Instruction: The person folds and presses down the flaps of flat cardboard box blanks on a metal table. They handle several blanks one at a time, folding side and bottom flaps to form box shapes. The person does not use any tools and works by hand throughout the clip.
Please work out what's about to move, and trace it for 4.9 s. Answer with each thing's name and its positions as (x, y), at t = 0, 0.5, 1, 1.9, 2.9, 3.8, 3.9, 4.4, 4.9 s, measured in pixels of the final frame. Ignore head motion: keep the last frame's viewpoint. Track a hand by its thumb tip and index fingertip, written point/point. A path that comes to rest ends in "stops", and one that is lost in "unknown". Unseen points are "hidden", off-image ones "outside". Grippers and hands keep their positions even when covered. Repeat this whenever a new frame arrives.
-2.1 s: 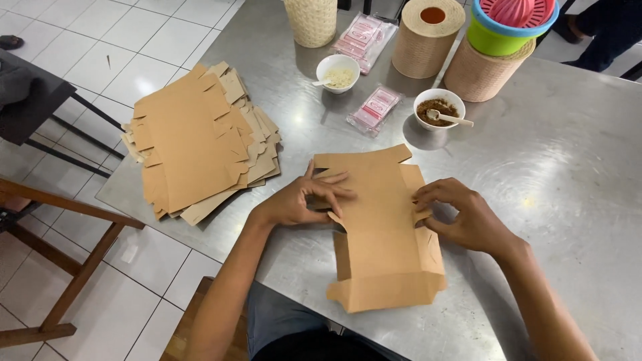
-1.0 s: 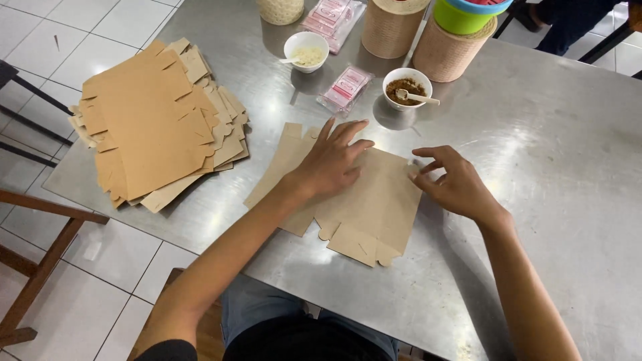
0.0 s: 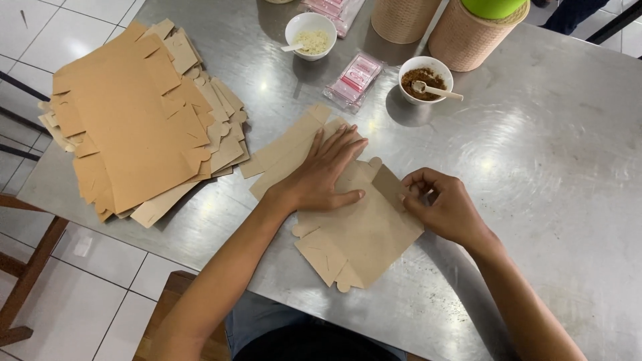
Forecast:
brown cardboard box blank: (336, 197) (310, 205) stops
left hand: (365, 197)/(367, 142) (360, 209)/(359, 153) (337, 208)/(346, 144) (338, 223)/(349, 148) stops
right hand: (402, 200)/(402, 188) (365, 240)/(355, 229) (349, 254)/(351, 179) (344, 211)/(362, 173) (352, 252)/(355, 166) (344, 210)/(353, 180) (343, 221)/(353, 181) (345, 254)/(340, 178) (346, 209)/(342, 175)

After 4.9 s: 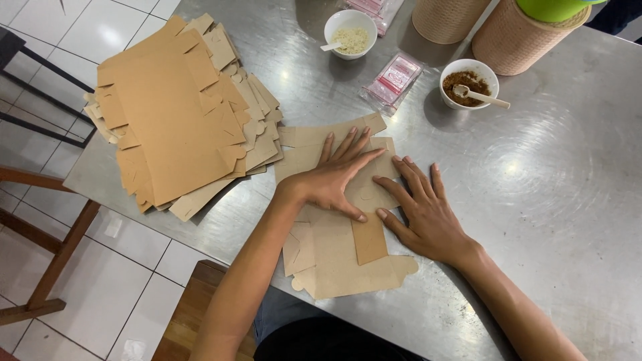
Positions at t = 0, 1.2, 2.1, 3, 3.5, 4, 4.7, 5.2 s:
brown cardboard box blank: (338, 209) (340, 211) (338, 213) (375, 212) stops
left hand: (367, 226)/(383, 153) (370, 204)/(378, 149) (287, 261)/(293, 243) (342, 223)/(349, 189) (340, 252)/(342, 182) (339, 264)/(341, 184) (338, 228)/(334, 176) (338, 260)/(339, 178)
right hand: (378, 214)/(375, 178) (373, 218)/(374, 185) (377, 225)/(358, 210) (362, 245)/(359, 203) stops

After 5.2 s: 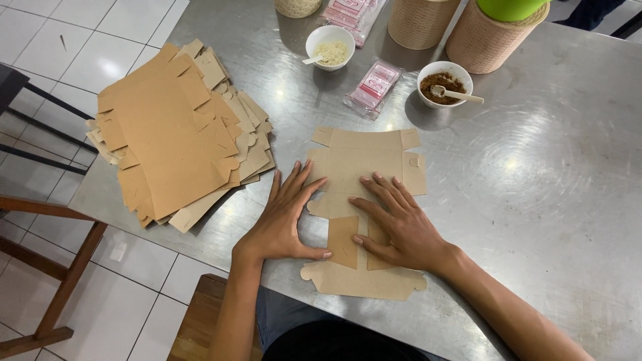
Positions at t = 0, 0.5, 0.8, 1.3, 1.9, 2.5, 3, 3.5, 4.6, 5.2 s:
left hand: (332, 259)/(328, 181) (331, 249)/(324, 178) (330, 235)/(322, 177) (330, 246)/(323, 178) (330, 254)/(324, 180) (329, 230)/(321, 178) (331, 254)/(324, 179) (332, 258)/(324, 180) (335, 259)/(338, 204) (338, 259)/(324, 231)
right hand: (355, 242)/(349, 203) (355, 241)/(349, 202) (355, 241)/(349, 203) (355, 241)/(349, 203) (355, 241)/(349, 202) (355, 242)/(348, 204) (355, 242)/(348, 204) (355, 241)/(348, 203) (422, 237)/(405, 231) (423, 233)/(412, 218)

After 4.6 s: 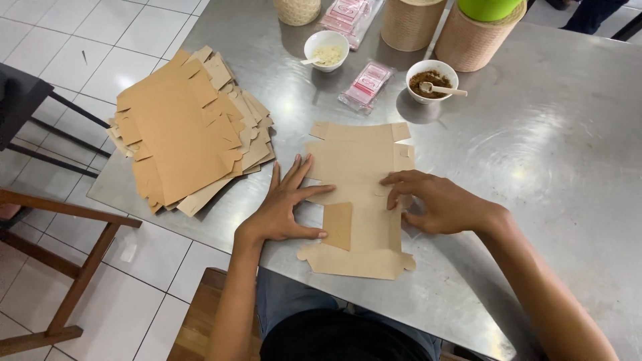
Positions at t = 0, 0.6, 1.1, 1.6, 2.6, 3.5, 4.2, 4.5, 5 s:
brown cardboard box blank: (359, 200) (358, 196) (341, 200) (354, 258) (355, 242) (357, 238) stops
left hand: (329, 240)/(333, 190) (332, 239)/(318, 213) (279, 218)/(269, 202) (277, 199)/(246, 164) (377, 194)/(378, 142) stops
right hand: (408, 216)/(393, 211) (408, 210)/(397, 196) (404, 195)/(391, 180) (386, 211)/(385, 206) (378, 214)/(376, 160) (381, 206)/(378, 161) (382, 187)/(379, 162) (381, 188)/(379, 166) (382, 210)/(376, 168)

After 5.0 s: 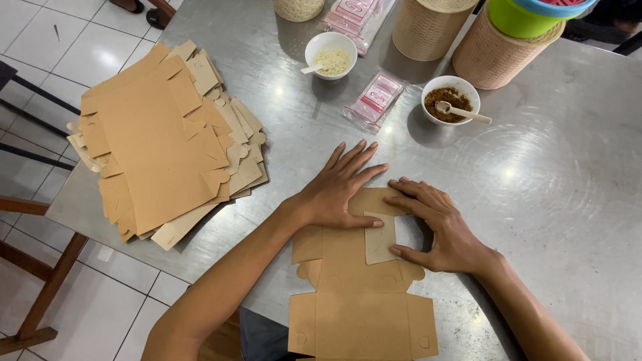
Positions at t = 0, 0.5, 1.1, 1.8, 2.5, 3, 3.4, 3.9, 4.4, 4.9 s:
brown cardboard box blank: (360, 280) (360, 280) (359, 280) (360, 280) (361, 281) (361, 281) (362, 280) (361, 284) (362, 287) (352, 290)
left hand: (383, 230)/(387, 169) (383, 230)/(387, 169) (383, 230)/(388, 169) (383, 230)/(388, 169) (383, 230)/(387, 170) (384, 230)/(388, 169) (384, 230)/(388, 170) (382, 218)/(382, 161) (297, 242)/(283, 223) (314, 258)/(288, 214)
right hand: (390, 250)/(385, 202) (391, 223)/(389, 194) (389, 253)/(384, 201) (391, 220)/(388, 198) (396, 249)/(384, 204) (394, 242)/(384, 204) (392, 225)/(384, 204) (390, 249)/(386, 204) (392, 227)/(386, 197) (390, 237)/(353, 230)

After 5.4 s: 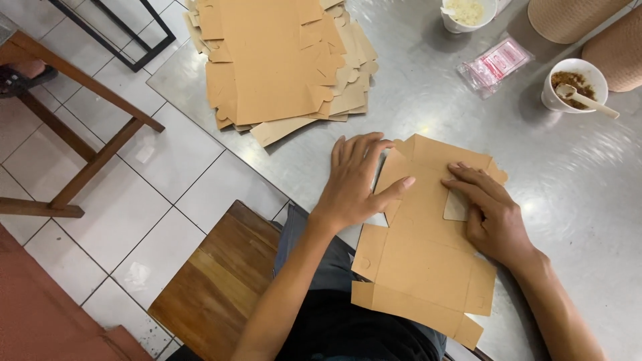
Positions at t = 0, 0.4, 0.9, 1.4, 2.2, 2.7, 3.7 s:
left hand: (409, 181)/(394, 149) (419, 204)/(424, 185) (415, 178)/(422, 168) (419, 166)/(431, 138) (412, 197)/(434, 136) (418, 162)/(429, 131) (406, 203)/(436, 136)
right hand: (482, 204)/(447, 182) (486, 199)/(457, 168) (481, 201)/(434, 186) (476, 202)/(431, 187) (484, 203)/(433, 186) stops

